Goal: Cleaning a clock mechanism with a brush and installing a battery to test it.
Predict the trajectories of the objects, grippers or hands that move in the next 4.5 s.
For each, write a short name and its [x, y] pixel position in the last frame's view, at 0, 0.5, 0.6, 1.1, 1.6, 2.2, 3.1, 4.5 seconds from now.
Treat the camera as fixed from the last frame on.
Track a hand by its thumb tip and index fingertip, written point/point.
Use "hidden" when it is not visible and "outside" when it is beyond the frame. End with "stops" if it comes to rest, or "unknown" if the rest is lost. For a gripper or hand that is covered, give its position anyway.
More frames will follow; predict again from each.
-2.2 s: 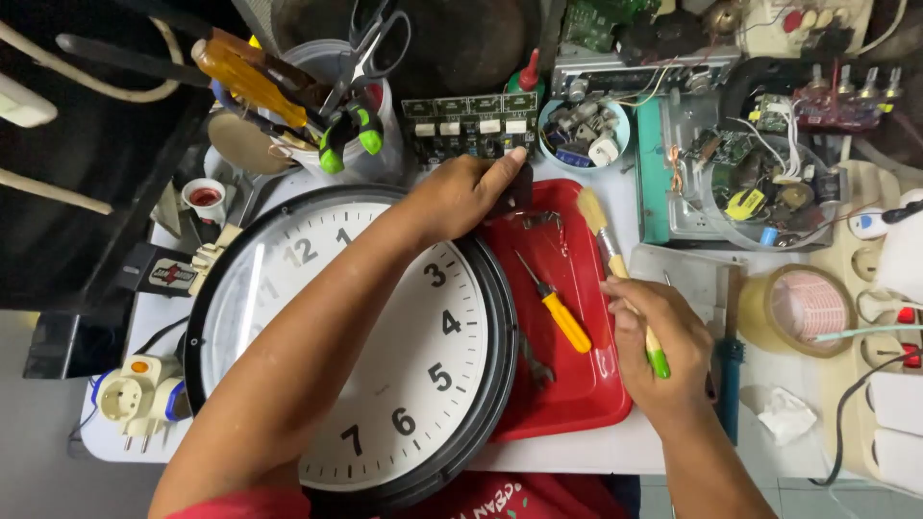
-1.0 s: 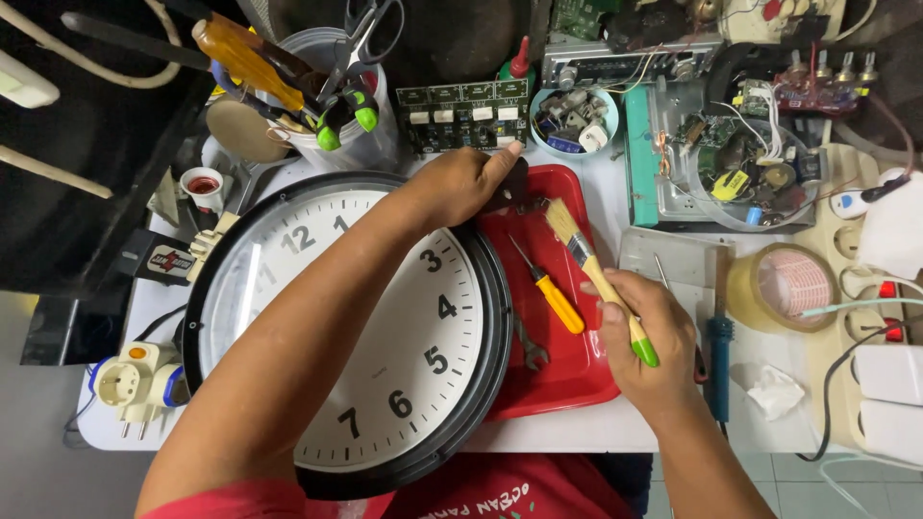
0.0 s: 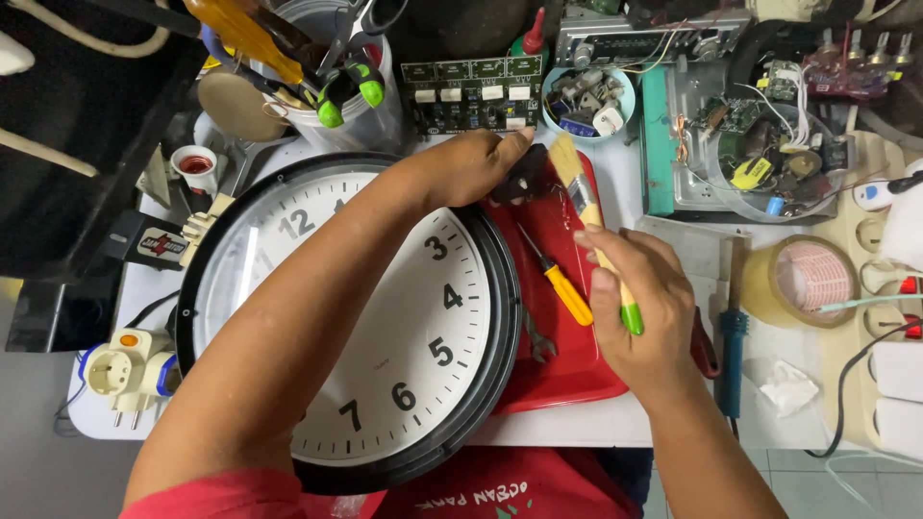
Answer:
black square clock mechanism: [525, 173] [523, 172] [523, 174] [522, 150] [521, 147] [522, 159] stops
wooden paintbrush with green tip: [597, 234] [585, 249] [585, 236] [605, 268] [621, 245] [639, 244] [620, 262] [635, 275]
left hand: [531, 127]/[513, 196] [526, 127]/[517, 191] [530, 129]/[515, 196] [518, 95]/[529, 157] [507, 88]/[542, 161] [516, 107]/[540, 149] [517, 107]/[541, 158] [520, 102]/[539, 187]
right hand: [601, 274]/[584, 235] [592, 280]/[575, 248] [587, 283]/[570, 242] [629, 308]/[601, 267] [626, 295]/[618, 253] [671, 304]/[641, 246] [659, 290]/[611, 254] [664, 301]/[638, 269]

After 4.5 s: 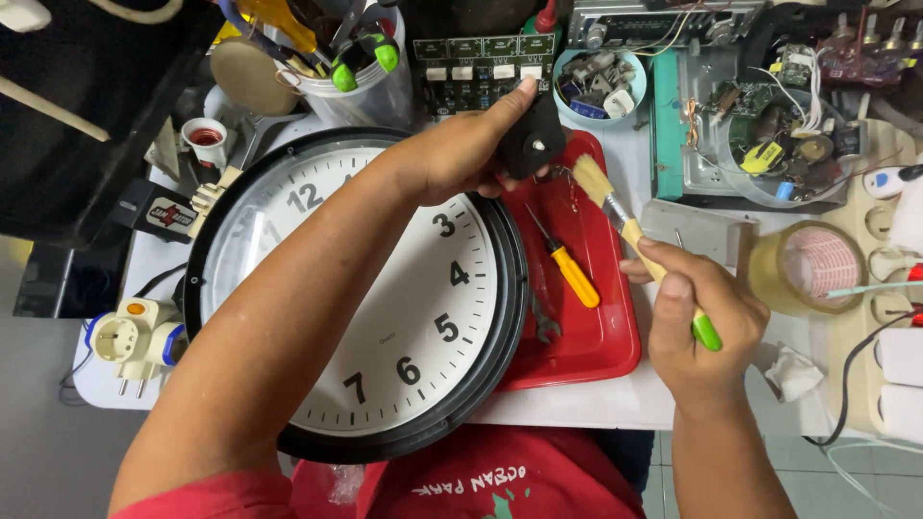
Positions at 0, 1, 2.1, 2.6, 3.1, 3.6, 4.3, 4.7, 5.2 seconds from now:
black square clock mechanism: [532, 141] [534, 154] [534, 145] [533, 140] [540, 144] [544, 151] [486, 134] [479, 129] [486, 136]
wooden paintbrush with green tip: [645, 251] [623, 216] [640, 216] [622, 236] [605, 248] [664, 204] [694, 217] [601, 182] [579, 177]
black rubber washer: hidden hidden hidden [508, 197] [508, 197] [508, 197] [508, 197] [508, 197] [527, 182]
left hand: [533, 77]/[549, 166] [569, 110]/[547, 162] [555, 93]/[538, 115] [522, 98]/[507, 94] [529, 100]/[521, 98] [533, 111]/[526, 97] [502, 75]/[498, 139] [457, 65]/[530, 136] [463, 69]/[543, 151]
right hand: [674, 276]/[647, 246] [644, 267]/[615, 222] [677, 258]/[636, 213] [670, 264]/[626, 235] [642, 279]/[604, 249] [702, 246]/[675, 205] [700, 220]/[679, 201] [552, 211]/[540, 198] [536, 207]/[530, 196]

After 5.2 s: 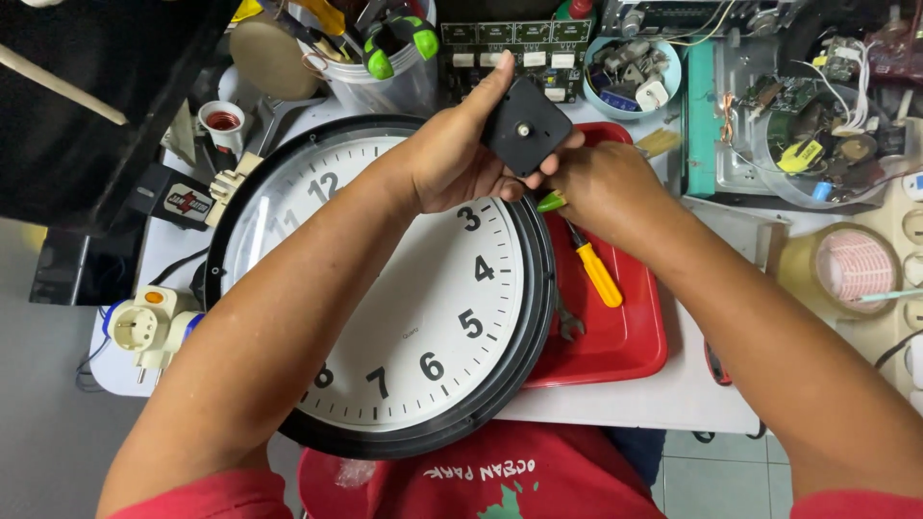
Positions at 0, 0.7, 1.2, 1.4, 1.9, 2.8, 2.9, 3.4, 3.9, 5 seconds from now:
black square clock mechanism: [525, 127] [472, 165] [141, 375] [191, 353] [237, 310] [289, 278] [304, 259] [360, 235] [374, 237] [413, 242]
wooden paintbrush with green tip: [609, 170] [694, 182] [698, 313] [697, 327] [707, 352] [650, 250] [617, 232] [551, 215] [548, 215] [479, 306]
black rubber washer: [562, 175] [611, 148] [632, 271] [635, 278] [645, 296] [569, 262] [544, 247] [502, 237] [497, 239] [481, 286]
round black-rimmed wall clock: [378, 283] [378, 283] [378, 283] [378, 286] [397, 285] [405, 307] stops
left hand: [507, 56]/[583, 144] [432, 98]/[506, 170] [18, 428]/[171, 309] [91, 397]/[201, 301] [160, 331]/[258, 265] [205, 271]/[325, 230] [229, 254]/[334, 218] [293, 229]/[381, 204] [312, 225]/[399, 204] [371, 207]/[450, 233]
right hand: [562, 200]/[555, 188] [628, 150]/[624, 144] [653, 300]/[651, 284] [636, 310]/[654, 286] [646, 332]/[663, 310] [588, 255]/[585, 258] [563, 237]/[564, 246] [511, 225]/[517, 235] [517, 223]/[509, 219] [483, 328]/[478, 308]

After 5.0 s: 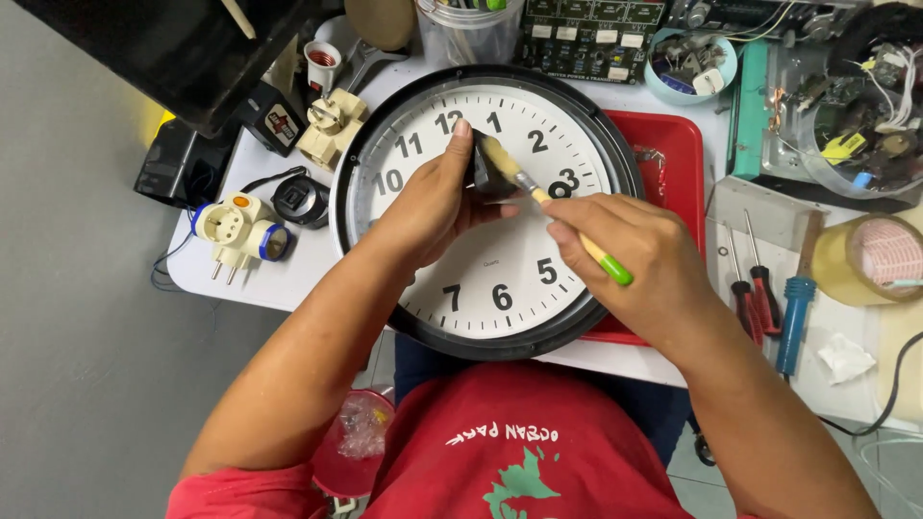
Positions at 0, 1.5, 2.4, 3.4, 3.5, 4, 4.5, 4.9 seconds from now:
black square clock mechanism: [490, 166] [491, 158] [497, 167] [502, 166] [500, 165] [503, 163] [518, 165] [512, 140]
wooden paintbrush with green tip: [554, 211] [562, 252] [573, 291] [612, 214] [580, 235] [577, 257] [632, 210] [732, 157]
left hand: [465, 121]/[520, 167] [459, 119]/[521, 147] [465, 118]/[524, 155] [478, 113]/[530, 171] [480, 115]/[525, 176] [476, 111]/[524, 172] [493, 109]/[546, 179] [532, 141]/[530, 126]
right hand: [555, 229]/[552, 214] [567, 286]/[545, 253] [576, 305]/[554, 284] [604, 246]/[609, 208] [576, 271]/[571, 235] [572, 284]/[575, 246] [621, 247]/[625, 210] [728, 184]/[718, 155]

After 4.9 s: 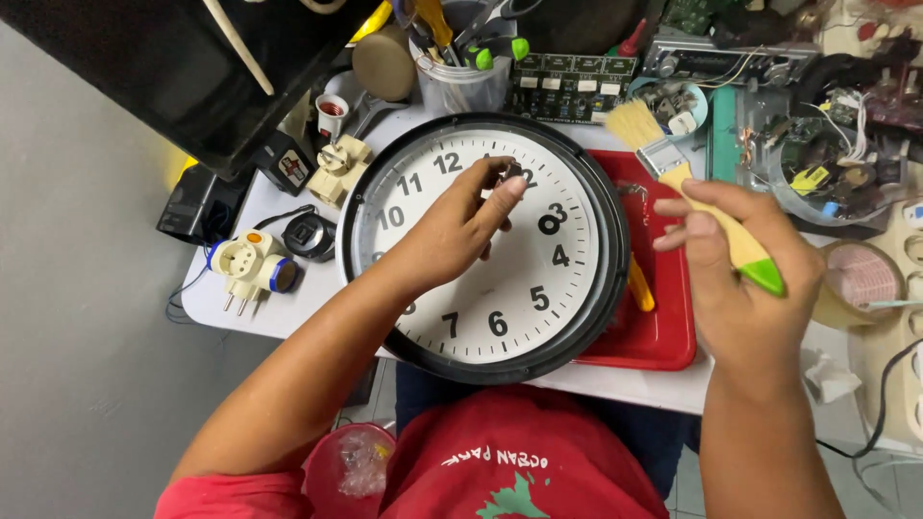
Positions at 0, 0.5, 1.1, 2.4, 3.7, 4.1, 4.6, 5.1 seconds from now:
black square clock mechanism: [503, 182] [506, 171] [484, 192] [515, 206] [585, 173] [489, 175] [476, 166] [440, 211]
wooden paintbrush with green tip: [695, 195] [700, 157] [684, 195] [707, 196] [710, 213] [705, 215] [731, 230] [671, 246]
left hand: [520, 183]/[520, 169] [526, 211]/[514, 131] [508, 229]/[480, 164] [551, 246]/[502, 180] [606, 221]/[583, 147] [523, 217]/[473, 149] [508, 194]/[471, 141] [404, 194]/[459, 189]
right hand: [693, 218]/[684, 193] [733, 144]/[689, 141] [671, 192]/[653, 188] [708, 173]/[671, 194] [738, 212]/[688, 215] [727, 228]/[693, 216] [777, 231]/[714, 221] [685, 239]/[652, 228]

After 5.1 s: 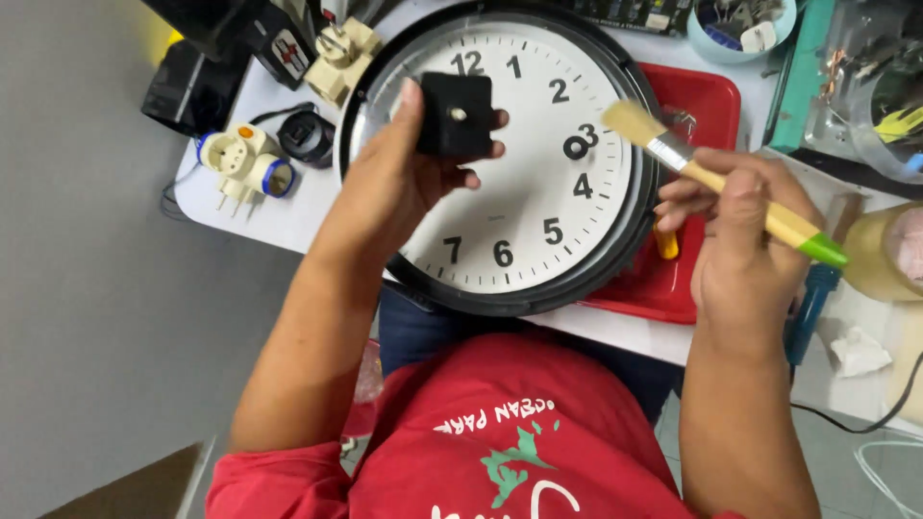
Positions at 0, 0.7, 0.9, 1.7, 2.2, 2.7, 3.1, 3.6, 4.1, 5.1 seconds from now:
black square clock mechanism: [454, 115] [497, 153] [499, 145] [485, 141] [481, 133] [475, 135] [488, 137] [488, 143] [490, 150] [790, 247]
wooden paintbrush with green tip: [721, 183] [615, 202] [580, 252] [622, 218] [581, 229] [610, 216] [606, 203] [614, 211] [530, 268] outside
left hand: [413, 87]/[479, 92] [457, 115]/[527, 137] [456, 114]/[528, 149] [445, 103]/[519, 122] [445, 107]/[507, 118] [438, 110]/[495, 113] [444, 109]/[496, 108] [441, 104]/[518, 100] [447, 105]/[525, 105] [738, 181]/[794, 233]
right hand: [741, 174]/[701, 161] [601, 225]/[599, 172] [570, 254]/[551, 222] [612, 231]/[609, 183] [566, 240]/[573, 203] [593, 224]/[602, 181] [585, 208]/[594, 172] [601, 234]/[606, 180] [529, 279]/[509, 245] [756, 306]/[863, 281]

